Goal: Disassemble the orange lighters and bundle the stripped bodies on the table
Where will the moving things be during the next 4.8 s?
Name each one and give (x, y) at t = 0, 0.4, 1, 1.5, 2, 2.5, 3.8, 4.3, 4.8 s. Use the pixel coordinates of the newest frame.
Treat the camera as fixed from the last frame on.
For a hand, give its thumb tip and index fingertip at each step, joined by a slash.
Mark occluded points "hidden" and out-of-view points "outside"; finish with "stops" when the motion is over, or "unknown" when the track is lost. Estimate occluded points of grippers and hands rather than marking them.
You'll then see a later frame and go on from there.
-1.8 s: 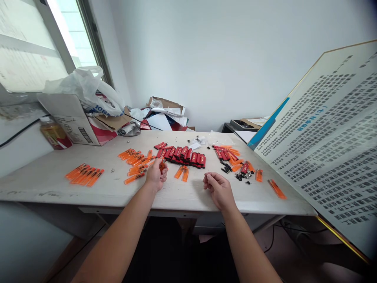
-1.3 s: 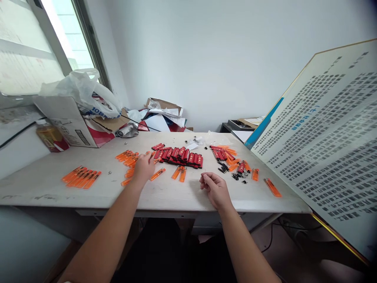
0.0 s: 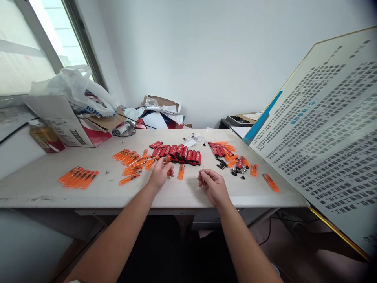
orange lighter: (167, 160) (162, 165) (160, 166) (160, 166) (161, 166) (161, 167) hidden hidden hidden
orange lighter: (181, 171) (181, 171) (181, 171) (181, 171) (181, 171) (181, 171) (180, 168) (172, 171) (170, 170)
left hand: (172, 161)/(170, 162) (169, 161)/(166, 171) (167, 164)/(162, 174) (166, 165)/(161, 173) (170, 162)/(161, 174) (168, 164)/(162, 172) (181, 173)/(179, 172) (174, 158)/(178, 170) (171, 162)/(173, 170)

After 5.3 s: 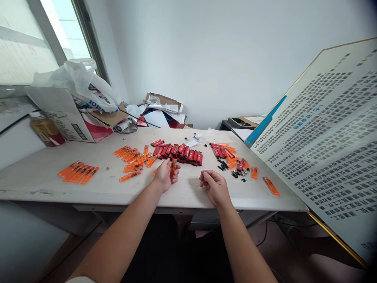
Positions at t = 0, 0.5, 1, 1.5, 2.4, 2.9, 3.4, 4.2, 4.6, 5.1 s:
orange lighter: (173, 169) (183, 174) (191, 178) (193, 179) (193, 181) (185, 174) (182, 173) (183, 172) (189, 174) (192, 205)
left hand: (172, 160)/(178, 166) (187, 172)/(185, 170) (192, 176)/(194, 176) (195, 177)/(196, 177) (196, 179)/(195, 179) (185, 164)/(186, 170) (184, 163)/(185, 171) (183, 166)/(187, 168) (190, 178)/(193, 172) (189, 199)/(197, 194)
right hand: (203, 173)/(201, 174) (199, 173)/(195, 172) (195, 175)/(191, 174) (196, 176)/(192, 178) (198, 177)/(195, 180) (199, 174)/(195, 175) (199, 173)/(196, 177) (200, 173)/(197, 177) (202, 172)/(198, 176) (208, 174)/(205, 178)

